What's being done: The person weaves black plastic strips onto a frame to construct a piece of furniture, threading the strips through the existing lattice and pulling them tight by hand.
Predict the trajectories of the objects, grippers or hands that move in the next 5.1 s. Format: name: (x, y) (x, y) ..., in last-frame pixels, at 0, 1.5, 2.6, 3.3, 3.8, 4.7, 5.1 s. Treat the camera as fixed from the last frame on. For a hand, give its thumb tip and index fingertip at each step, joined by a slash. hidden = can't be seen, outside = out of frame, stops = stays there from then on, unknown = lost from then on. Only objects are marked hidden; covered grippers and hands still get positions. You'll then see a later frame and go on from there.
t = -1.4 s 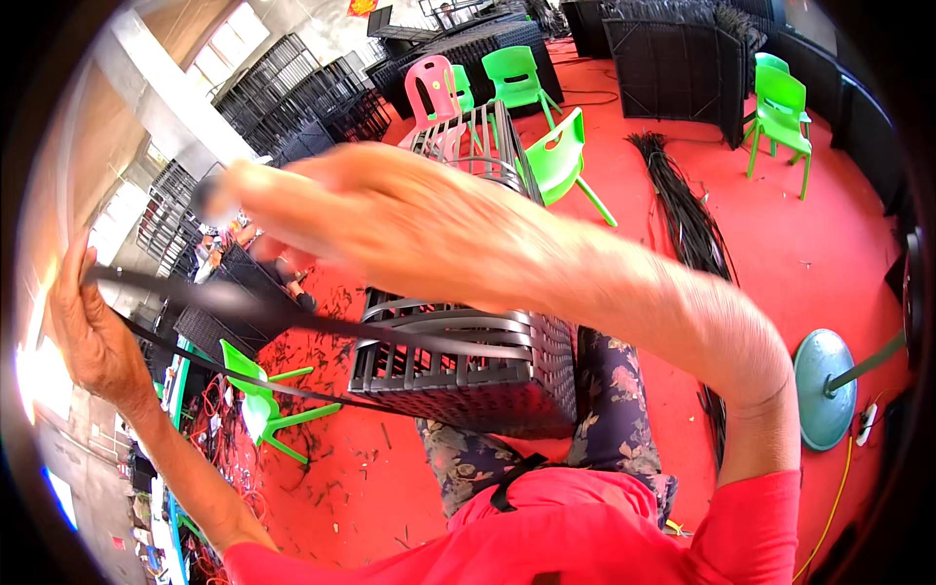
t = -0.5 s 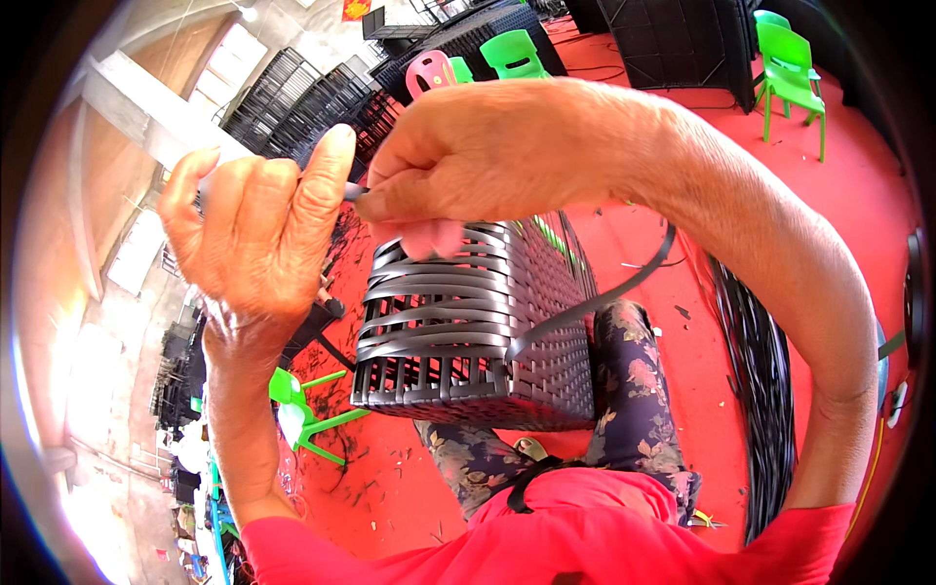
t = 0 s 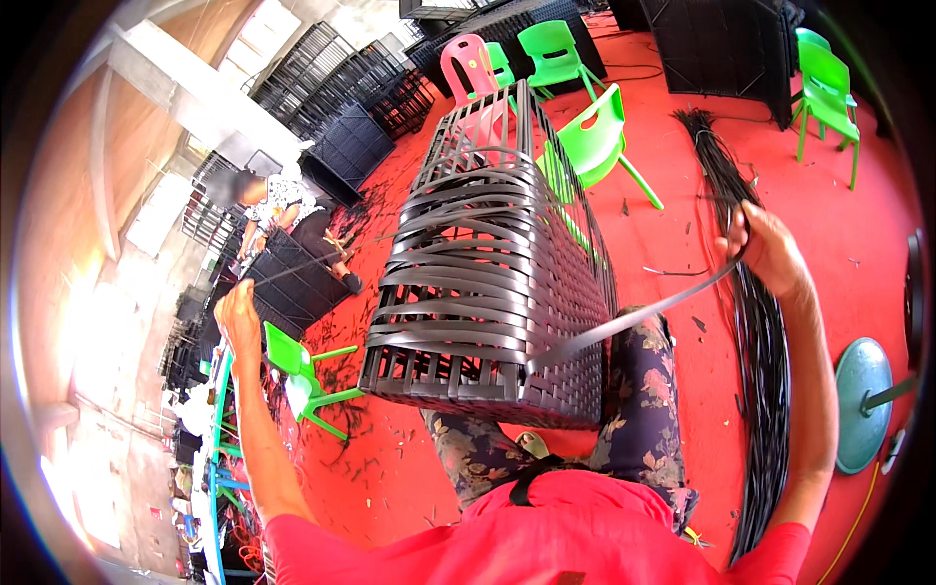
long black plastic strip: (673, 301) (550, 280) (595, 367) (544, 389) (582, 361) (510, 361) (561, 357)
left hand: (246, 287)/(247, 280) (456, 294)/(459, 250) (515, 392)/(514, 368) (484, 379)/(483, 356) (509, 357)/(511, 331) (511, 348)/(521, 329) (490, 344)/(495, 339)
right hand: (750, 202)/(740, 216) (661, 268)/(600, 210) (710, 189)/(660, 203) (650, 388)/(636, 365) (675, 371)/(625, 352) (589, 345)/(552, 353) (635, 350)/(629, 338)

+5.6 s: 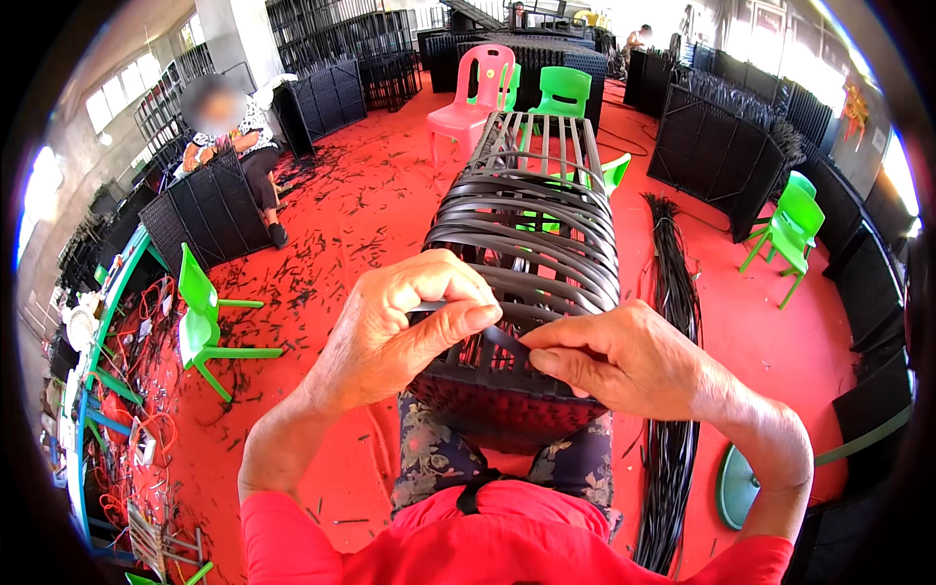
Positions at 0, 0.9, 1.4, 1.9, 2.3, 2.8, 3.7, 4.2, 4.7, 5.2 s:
black woven furniture frame: (524, 263) (522, 260) (515, 261) (516, 256) (509, 255) (514, 261) (500, 259) stops
long black plastic strip: (505, 339) (552, 339) (547, 328) (557, 292) (516, 320) (502, 335) (443, 341) (463, 343) (466, 352) (463, 337)
left hand: (488, 308)/(476, 317) (508, 351)/(512, 335) (499, 350)/(511, 337) (505, 330)/(509, 311) (498, 319)/(488, 311) (451, 350)/(456, 330) (394, 325)/(397, 338) (408, 325)/(413, 339) (406, 340)/(415, 351) (430, 315)/(444, 328)
right hand: (550, 352)/(548, 348) (572, 330)/(592, 337) (573, 324)/(585, 327) (577, 287)/(588, 290) (542, 322)/(527, 319) (517, 334)/(541, 346) (485, 309)/(481, 308) (508, 297)/(500, 292) (510, 303)/(499, 303) (483, 333)/(498, 356)

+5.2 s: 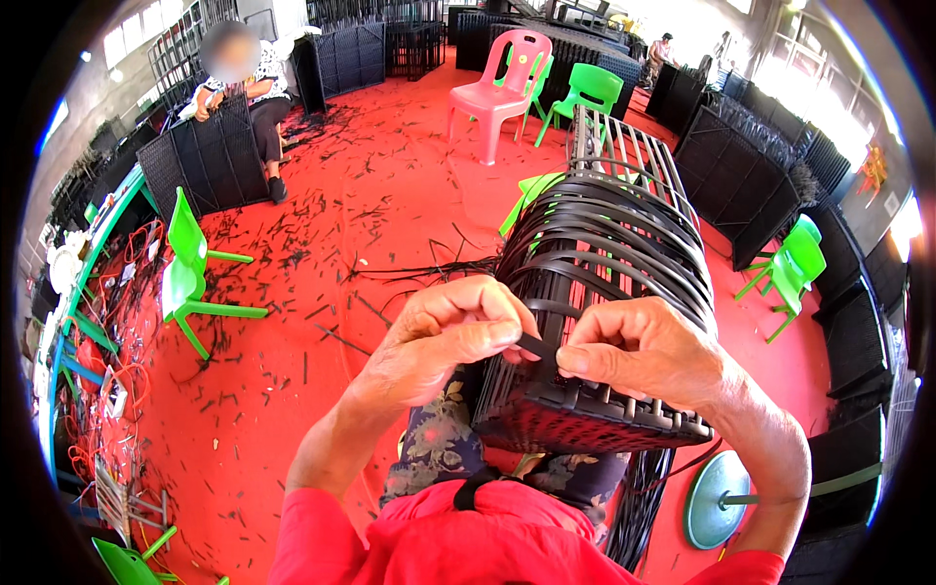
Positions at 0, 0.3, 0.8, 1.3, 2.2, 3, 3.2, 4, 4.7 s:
black woven furniture frame: (607, 275) (607, 275) (590, 278) (584, 286) (629, 283) (623, 271) (621, 291) (620, 307) (681, 314)
long black plastic strip: (538, 348) (589, 355) (601, 366) (640, 366) (650, 382) (619, 354) (640, 357) (663, 375) (692, 418)
left hand: (509, 321)/(516, 336) (515, 335)/(530, 340) (531, 356)/(552, 335) (566, 376)/(589, 356) (584, 380)/(608, 353) (580, 359)/(585, 335) (612, 341)/(607, 339) (642, 349)/(618, 386) (669, 412)/(650, 443)
right hand: (565, 349)/(564, 370) (609, 356)/(617, 382) (616, 362)/(621, 388) (658, 365)/(664, 389) (671, 379)/(674, 399) (628, 367)/(638, 374) (644, 356)/(662, 355) (665, 375)/(681, 364) (713, 411)/(717, 400)

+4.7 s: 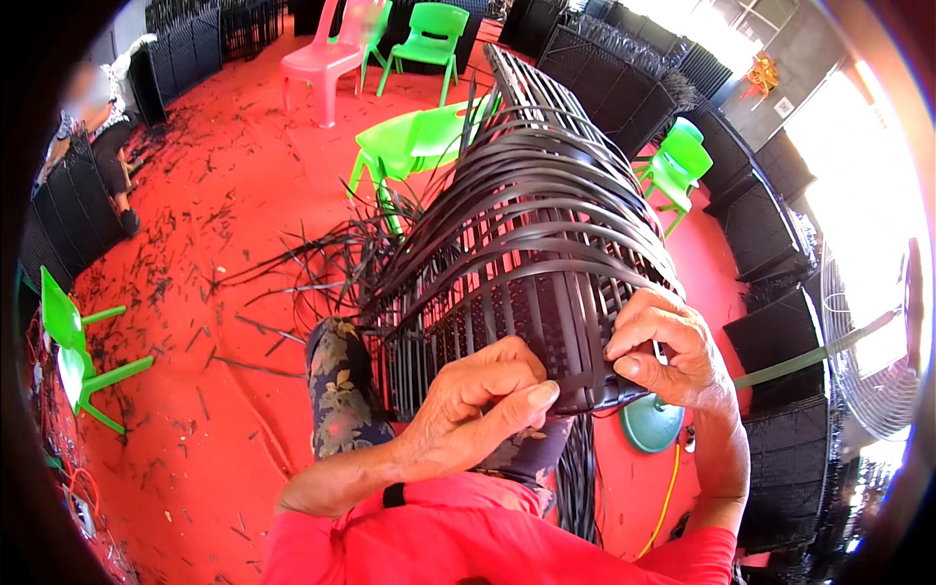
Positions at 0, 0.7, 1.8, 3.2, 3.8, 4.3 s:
black woven furniture frame: (534, 256) (501, 263) (527, 265) (502, 286) (509, 285) (514, 284)
long black plastic strip: (582, 380) (564, 368) (585, 341) (546, 382) (531, 364) (543, 359)
left hand: (546, 385)/(533, 423) (527, 361)/(507, 408) (564, 356)/(590, 320) (503, 382)/(502, 392) (498, 345)/(529, 344) (527, 360)/(552, 335)
right hand: (609, 362)/(611, 349) (602, 351)/(595, 331) (621, 344)/(630, 338) (544, 303)/(530, 283) (542, 367)/(545, 356) (565, 365)/(568, 356)

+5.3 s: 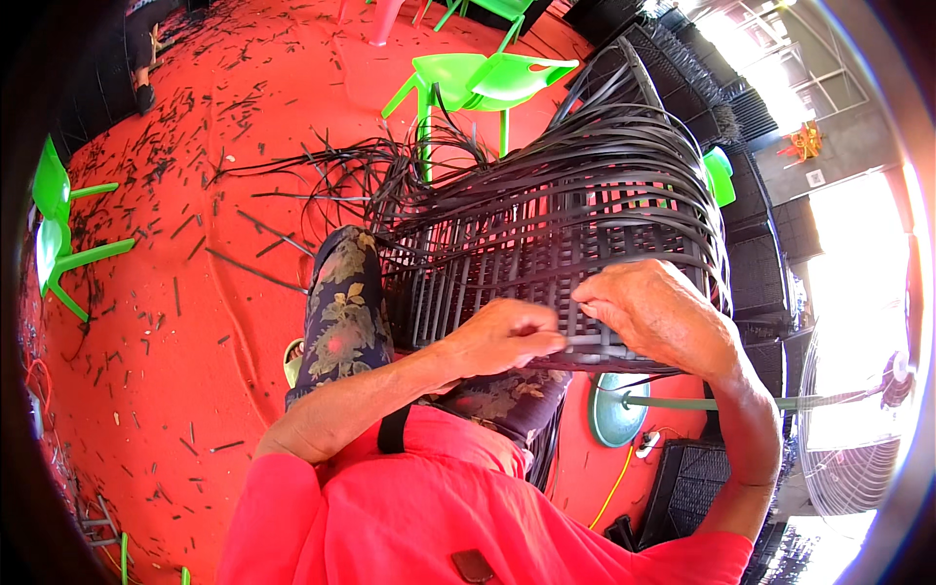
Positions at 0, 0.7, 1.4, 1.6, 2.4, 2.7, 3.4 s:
black woven furniture frame: (570, 237) (567, 242) (570, 240) (575, 240) (553, 246) (550, 249) (542, 255)
long black plastic strip: (582, 341) (538, 329) (566, 318) (556, 326) (518, 313) (525, 309) (517, 325)
left hand: (559, 338)/(533, 348) (522, 316)/(509, 334) (558, 334)/(566, 333) (534, 325)/(521, 329) (503, 298)/(524, 303) (509, 299)/(524, 300) (500, 326)/(497, 332)
right hand: (594, 303)/(591, 297) (555, 332)/(555, 325) (580, 325)/(586, 317) (579, 324)/(575, 307) (535, 312)/(536, 308) (544, 321)/(547, 319) (531, 315)/(528, 310)

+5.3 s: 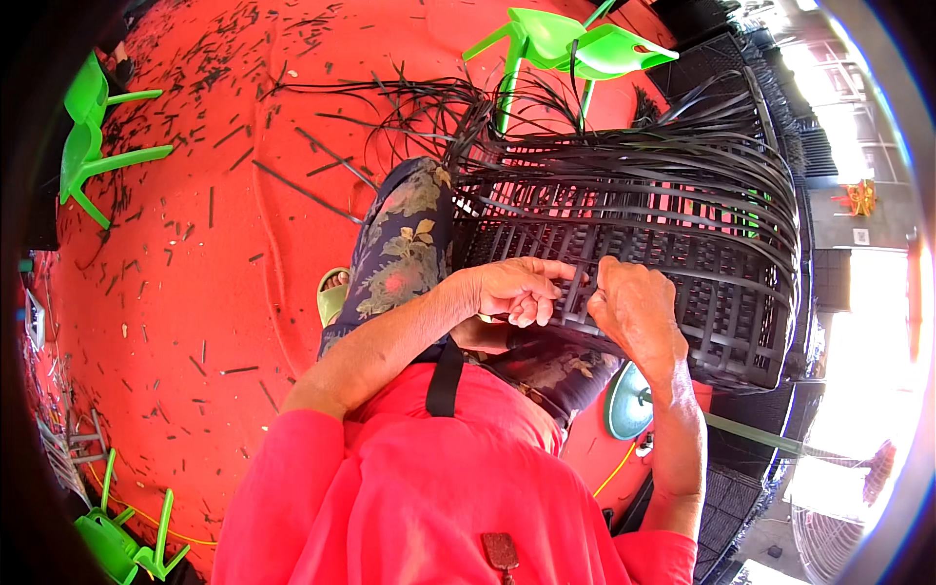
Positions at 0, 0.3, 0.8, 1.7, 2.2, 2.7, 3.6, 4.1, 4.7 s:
black woven furniture frame: (632, 241) (630, 241) (632, 241) (624, 244) (623, 248) (625, 249) (615, 250) stops
long black plastic strip: (576, 290) (578, 289) (577, 286) (512, 285) (536, 291) (541, 286) (506, 284) (492, 272) (523, 281)
left hand: (560, 289)/(579, 278) (561, 292)/(576, 280) (564, 285)/(577, 277) (501, 277)/(495, 287) (525, 282)/(535, 287) (523, 285)/(537, 272) (479, 294)/(472, 296) (478, 258)/(475, 264) (508, 282)/(520, 273)
right hand: (600, 290)/(611, 282) (599, 282)/(610, 276) (592, 281)/(600, 278) (534, 282)/(532, 278) (557, 282)/(556, 277) (557, 273)/(561, 275) (544, 268)/(542, 273) (513, 272)/(511, 272) (535, 275)/(538, 269)

